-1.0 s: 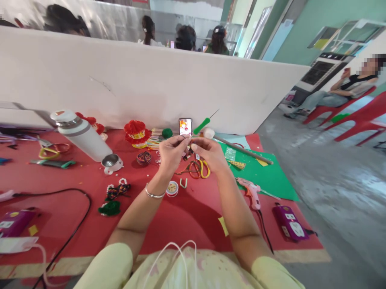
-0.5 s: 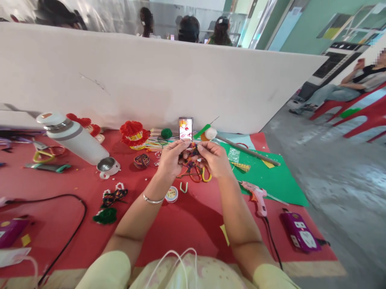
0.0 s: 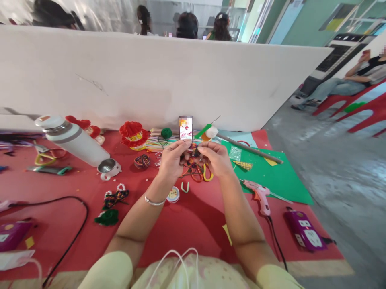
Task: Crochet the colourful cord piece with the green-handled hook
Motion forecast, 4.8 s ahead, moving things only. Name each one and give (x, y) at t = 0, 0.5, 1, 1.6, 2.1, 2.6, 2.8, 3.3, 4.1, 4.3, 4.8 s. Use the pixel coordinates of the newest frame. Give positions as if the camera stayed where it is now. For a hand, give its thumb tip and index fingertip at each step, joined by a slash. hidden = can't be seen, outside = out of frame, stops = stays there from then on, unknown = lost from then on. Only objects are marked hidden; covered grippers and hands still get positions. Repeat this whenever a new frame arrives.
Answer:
green-handled crochet hook: (204, 130) (206, 130) (206, 130) (207, 130) (207, 130) (208, 132) (208, 131) (209, 131) (222, 153) (219, 155) (219, 155)
left hand: (193, 143)/(190, 145) (194, 143)/(190, 146) (195, 143)/(192, 145) (196, 144)/(192, 146) (195, 144)/(192, 147) (195, 144)/(193, 146) (195, 144)/(193, 146) (196, 142)/(192, 148) (197, 147)/(195, 146) (194, 150)/(192, 140) (192, 154)/(192, 145)

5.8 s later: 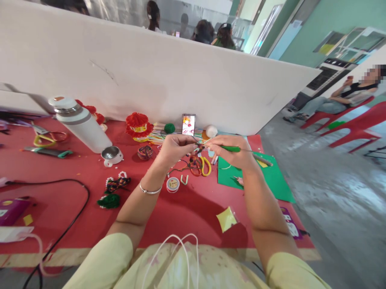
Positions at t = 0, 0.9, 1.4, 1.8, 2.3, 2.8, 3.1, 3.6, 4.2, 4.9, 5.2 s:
green-handled crochet hook: (229, 149) (224, 164) (222, 165) (222, 159) (235, 154) (229, 159) (228, 160) (216, 169) (224, 169) stops
colourful crocheted cord piece: (197, 153) (197, 158) (196, 161) (198, 158) (199, 161) (199, 156) (199, 159) (202, 154) (202, 156) (198, 160) (195, 162)
left hand: (199, 146)/(200, 143) (199, 153)/(200, 149) (200, 155)/(201, 153) (198, 153)/(200, 154) (202, 159)/(203, 155) (201, 152)/(206, 136) (206, 157)/(207, 140) (208, 149)/(205, 134) (209, 151)/(206, 137) (205, 152)/(206, 139) (204, 154)/(205, 143)
right hand: (211, 147)/(206, 146) (211, 162)/(202, 156) (207, 167)/(201, 161) (209, 155)/(202, 151) (217, 155)/(209, 157) (215, 154)/(210, 151) (216, 156)/(209, 154) (207, 160)/(207, 149) (212, 163)/(209, 154) (207, 164)/(208, 156) (212, 166)/(211, 158)

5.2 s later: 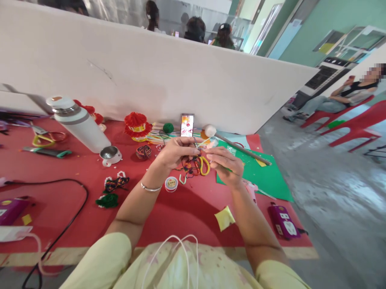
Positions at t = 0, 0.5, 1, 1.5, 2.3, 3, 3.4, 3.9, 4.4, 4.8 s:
green-handled crochet hook: (223, 166) (234, 164) (233, 163) (227, 158) (229, 151) (233, 150) (231, 158) (218, 161) (203, 151) (205, 150)
colourful crocheted cord piece: (192, 161) (189, 166) (194, 165) (198, 160) (200, 159) (198, 161) (197, 160) (195, 153) (187, 143) (184, 143)
left hand: (201, 152)/(203, 142) (200, 159)/(206, 150) (203, 160)/(208, 150) (204, 154)/(204, 152) (205, 152)/(205, 148) (202, 157)/(204, 155) (201, 153)/(204, 153) (201, 143)/(201, 140) (188, 134)/(187, 127) (186, 135)/(185, 130)
right hand: (209, 165)/(208, 157) (218, 165)/(212, 160) (220, 163)/(212, 159) (218, 155)/(211, 152) (223, 145)/(216, 147) (219, 153)/(214, 153) (214, 156)/(207, 156) (206, 152)/(200, 147) (192, 143)/(186, 136) (192, 147)/(189, 139)

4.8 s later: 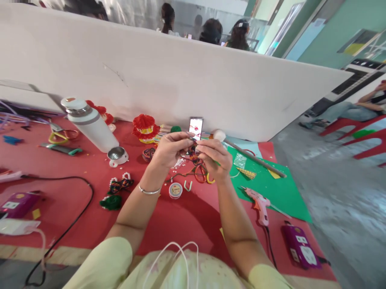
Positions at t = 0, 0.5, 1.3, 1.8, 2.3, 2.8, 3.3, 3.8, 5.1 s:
green-handled crochet hook: (214, 161) (211, 155) (219, 161) (213, 156) (218, 150) (223, 152) (213, 164) (214, 165) (222, 157)
colourful crocheted cord piece: (192, 152) (192, 150) (194, 156) (189, 152) (196, 159) (200, 154) (194, 156) stops
left hand: (194, 142)/(193, 137) (195, 140)/(193, 135) (195, 150)/(195, 149) (189, 145)/(191, 147) (197, 149)/(195, 151) (200, 144)/(199, 130) (198, 145)/(198, 130) (199, 145)/(199, 132) (197, 144)/(197, 137)
right hand: (200, 156)/(198, 148) (198, 154)/(196, 146) (203, 158)/(199, 154) (199, 154)/(197, 149) (213, 148)/(204, 148) (209, 146)/(207, 142) (199, 157)/(198, 149) (200, 156)/(200, 151) (207, 156)/(204, 148)

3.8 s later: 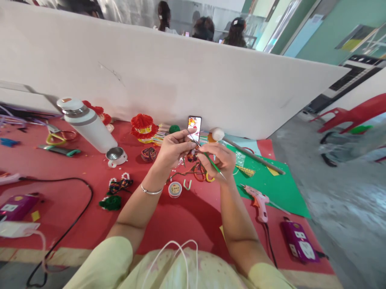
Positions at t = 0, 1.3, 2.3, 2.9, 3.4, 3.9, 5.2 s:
green-handled crochet hook: (212, 163) (220, 155) (226, 158) (228, 159) (218, 166) (230, 154) (223, 155)
left hand: (198, 144)/(197, 131) (195, 143)/(195, 135) (195, 146)/(197, 137) (195, 147)/(197, 139) (194, 143)/(194, 135) (195, 147)/(196, 140) (197, 142)/(197, 135)
right hand: (199, 155)/(198, 150) (205, 154)/(203, 147) (211, 152)/(207, 151) (210, 153)/(207, 151) (202, 157)/(198, 152) (218, 146)/(212, 147) (208, 155)/(205, 147)

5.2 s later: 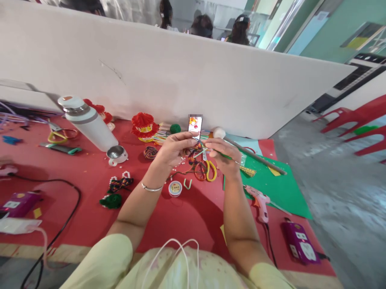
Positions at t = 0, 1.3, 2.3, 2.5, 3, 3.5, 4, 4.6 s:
left hand: (197, 141)/(197, 134) (200, 138)/(200, 132) (196, 141)/(195, 132) (196, 143)/(196, 134) (204, 147)/(203, 140) (200, 145)/(201, 130) (202, 144)/(198, 120) (199, 152)/(202, 137)
right hand: (208, 154)/(205, 146) (205, 145)/(203, 139) (206, 157)/(206, 147) (207, 158)/(207, 149) (207, 153)/(205, 145) (208, 148)/(205, 144) (204, 147)/(202, 141) (217, 145)/(210, 146)

